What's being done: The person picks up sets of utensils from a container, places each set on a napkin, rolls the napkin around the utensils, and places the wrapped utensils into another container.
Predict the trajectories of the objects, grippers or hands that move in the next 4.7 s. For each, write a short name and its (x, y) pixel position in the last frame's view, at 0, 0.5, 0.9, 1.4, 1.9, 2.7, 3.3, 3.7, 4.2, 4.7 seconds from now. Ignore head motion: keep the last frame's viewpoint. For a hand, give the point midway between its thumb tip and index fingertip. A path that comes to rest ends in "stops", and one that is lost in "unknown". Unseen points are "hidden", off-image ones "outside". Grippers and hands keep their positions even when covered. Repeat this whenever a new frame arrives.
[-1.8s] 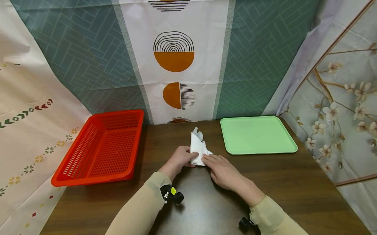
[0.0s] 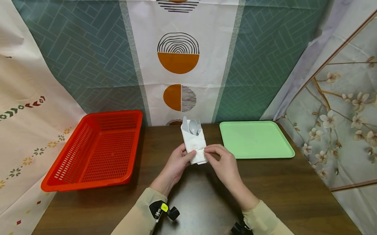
white napkin-wrapped utensil bundle: (194, 142) (197, 142) (198, 142) (199, 143) (199, 144) (202, 146) (201, 147) (200, 147) (198, 147) (191, 146)

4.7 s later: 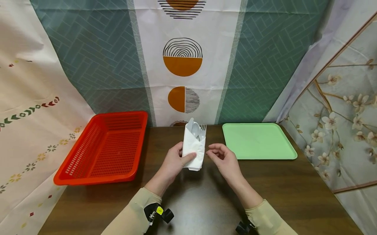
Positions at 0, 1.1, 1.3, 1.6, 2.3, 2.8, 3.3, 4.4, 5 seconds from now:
white napkin-wrapped utensil bundle: (194, 145) (163, 139) (156, 138) (145, 135) (122, 135) (120, 144) (122, 149) (124, 153) (122, 154)
left hand: (193, 151) (160, 145) (154, 143) (143, 140) (120, 140) (116, 147) (118, 152) (117, 154) (122, 157)
right hand: (206, 151) (177, 160) (169, 163) (159, 168) (135, 181) (131, 184) (131, 184) unknown

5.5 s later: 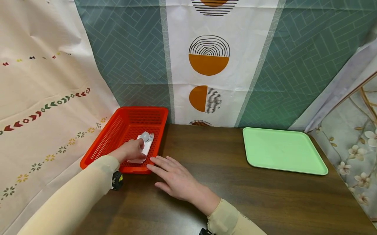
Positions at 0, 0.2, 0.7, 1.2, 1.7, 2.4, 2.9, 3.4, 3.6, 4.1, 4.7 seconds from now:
white napkin-wrapped utensil bundle: (141, 148) (141, 148) (141, 148) (142, 148) (142, 148) (145, 148) (144, 144) (142, 131) (139, 130) stops
left hand: (143, 154) (144, 154) (143, 153) (143, 154) (143, 152) (146, 152) (143, 146) (140, 134) (138, 132) (137, 131) (136, 129)

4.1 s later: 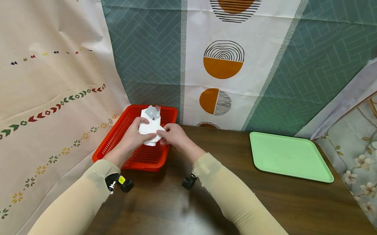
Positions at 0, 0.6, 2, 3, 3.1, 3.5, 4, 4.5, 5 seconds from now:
white napkin-wrapped utensil bundle: (151, 127) (152, 127) (154, 123) (153, 127) (152, 129) (151, 136) (150, 141) (151, 145) hidden
left hand: (150, 129) (149, 126) (154, 127) (150, 131) (149, 132) (145, 137) (146, 141) (147, 146) unknown
right hand: (156, 133) (159, 132) (160, 127) (162, 130) (162, 131) (160, 140) (159, 152) (159, 159) unknown

